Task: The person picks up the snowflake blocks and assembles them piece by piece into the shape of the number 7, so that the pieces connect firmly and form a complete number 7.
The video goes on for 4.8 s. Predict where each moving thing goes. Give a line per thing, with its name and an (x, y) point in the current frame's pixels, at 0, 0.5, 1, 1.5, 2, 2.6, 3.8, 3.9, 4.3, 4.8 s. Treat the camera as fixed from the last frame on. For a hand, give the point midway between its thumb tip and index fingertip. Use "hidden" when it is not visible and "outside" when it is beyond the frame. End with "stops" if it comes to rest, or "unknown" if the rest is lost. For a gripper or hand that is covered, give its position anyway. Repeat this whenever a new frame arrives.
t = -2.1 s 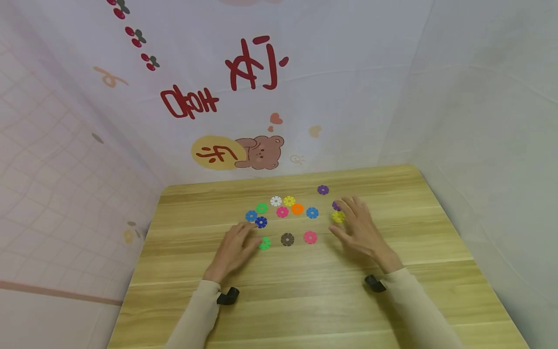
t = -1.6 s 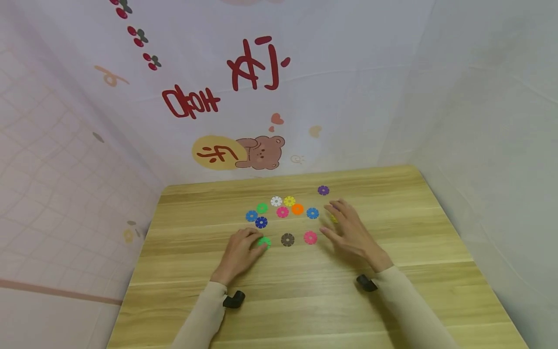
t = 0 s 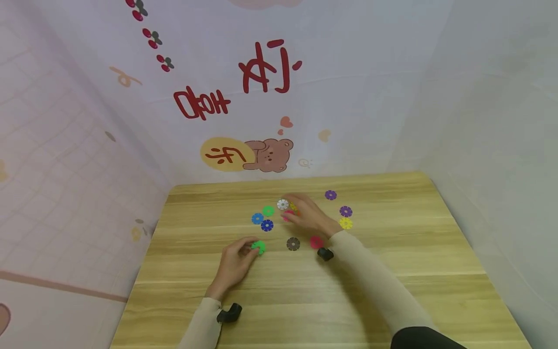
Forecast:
green snowflake block: (259, 248) (253, 245) (253, 246) (251, 245) (251, 245) (255, 241) (289, 236) (291, 236) stops
green snowflake block: (269, 210) (269, 210) (268, 211) (268, 211) (271, 211) (288, 211) (307, 233) stops
left hand: (258, 248) (252, 246) (251, 245) (250, 245) (250, 244) (252, 240) (285, 235) (287, 236) (290, 236) (292, 236)
right hand: (281, 207) (271, 209) (268, 210) (267, 211) (270, 213) (288, 210) (309, 236) stops

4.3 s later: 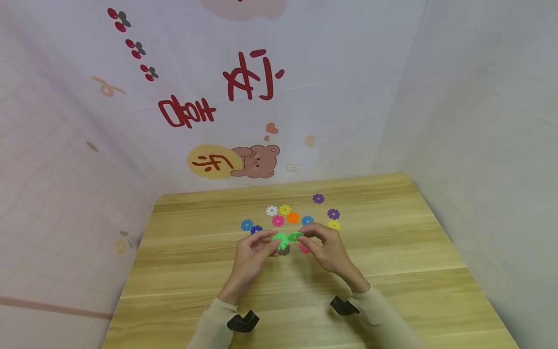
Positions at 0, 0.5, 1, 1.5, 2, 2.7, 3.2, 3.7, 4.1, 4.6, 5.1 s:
green snowflake block: (281, 240) (283, 241) (286, 242) (286, 244) (288, 244) (287, 245) (282, 249) (280, 253) (279, 255) (276, 257) (270, 256)
green snowflake block: (295, 237) (295, 239) (298, 240) (297, 243) (298, 243) (296, 243) (293, 248) (292, 250) (292, 252) (290, 253) (285, 252)
left hand: (278, 239) (280, 240) (283, 240) (284, 241) (286, 243) (285, 243) (288, 251) (290, 256) (291, 257) (288, 258) (282, 258)
right hand: (299, 240) (299, 242) (302, 245) (303, 247) (303, 247) (299, 247) (295, 252) (293, 255) (292, 257) (291, 258) (312, 236)

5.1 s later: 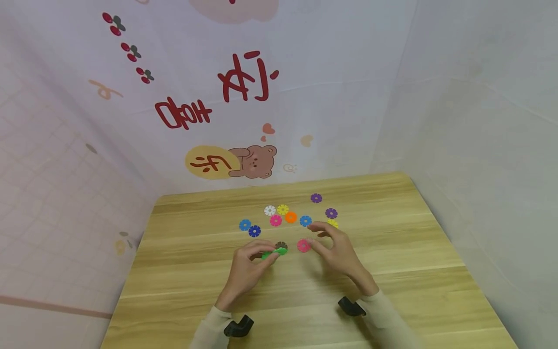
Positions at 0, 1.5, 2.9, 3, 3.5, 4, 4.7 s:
yellow snowflake block: (333, 223) (331, 225) (333, 226) (333, 228) (329, 229) (320, 234) (308, 238)
right hand: (308, 236) (334, 225) (337, 226) (337, 226) (332, 228) (323, 235) (311, 237)

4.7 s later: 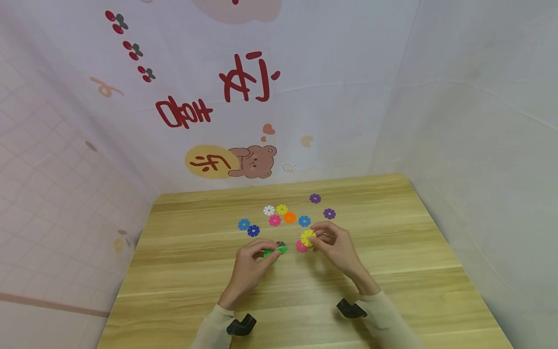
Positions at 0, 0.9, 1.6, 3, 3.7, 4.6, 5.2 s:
yellow snowflake block: (308, 238) (299, 246) (297, 249) (297, 249) (297, 249) (294, 253) (291, 257)
left hand: (280, 255) (283, 255) (285, 256) (285, 255) (286, 256) (286, 259) (287, 263)
right hand: (310, 237) (300, 245) (298, 248) (298, 248) (298, 248) (295, 252) (291, 256)

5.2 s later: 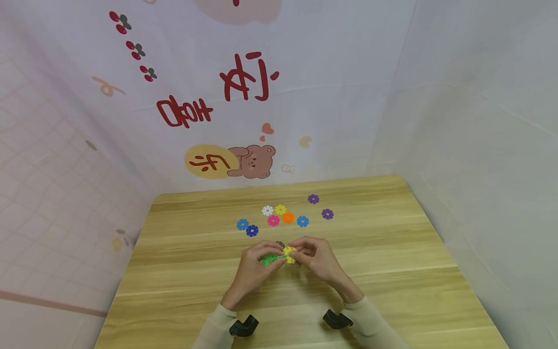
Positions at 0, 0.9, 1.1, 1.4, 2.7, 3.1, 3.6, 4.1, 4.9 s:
green snowflake block: (269, 260) (257, 258) (253, 258) (248, 258) (240, 257) stops
green snowflake block: (279, 257) (268, 255) (265, 254) (261, 254) (252, 252) (251, 251) (252, 251) stops
yellow snowflake block: (289, 255) (278, 252) (275, 251) (271, 250) (262, 248) stops
left hand: (286, 260) (274, 259) (270, 258) (266, 257) (257, 255) (256, 254) (257, 253) stops
right hand: (289, 253) (295, 245) (296, 243) (296, 236) (281, 207) (279, 207) (279, 208) stops

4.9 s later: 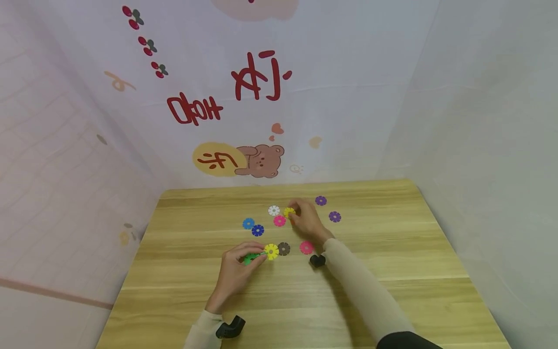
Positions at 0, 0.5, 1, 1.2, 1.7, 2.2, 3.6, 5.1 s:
green snowflake block: (248, 260) (252, 259) (263, 255) (266, 255) (270, 256) (272, 255) stops
green snowflake block: (261, 255) (264, 255) (275, 251) (278, 250) (282, 251) (285, 252) stops
yellow snowflake block: (271, 252) (275, 252) (286, 247) (289, 248) (294, 248) (298, 251) stops
yellow snowflake block: (289, 211) (300, 218) (308, 231) (309, 237) (311, 243) (311, 246) stops
left hand: (266, 258) (270, 259) (281, 254) (284, 254) (289, 254) (292, 256) stops
right hand: (288, 212) (300, 217) (308, 231) (310, 237) (313, 244) (313, 248) stops

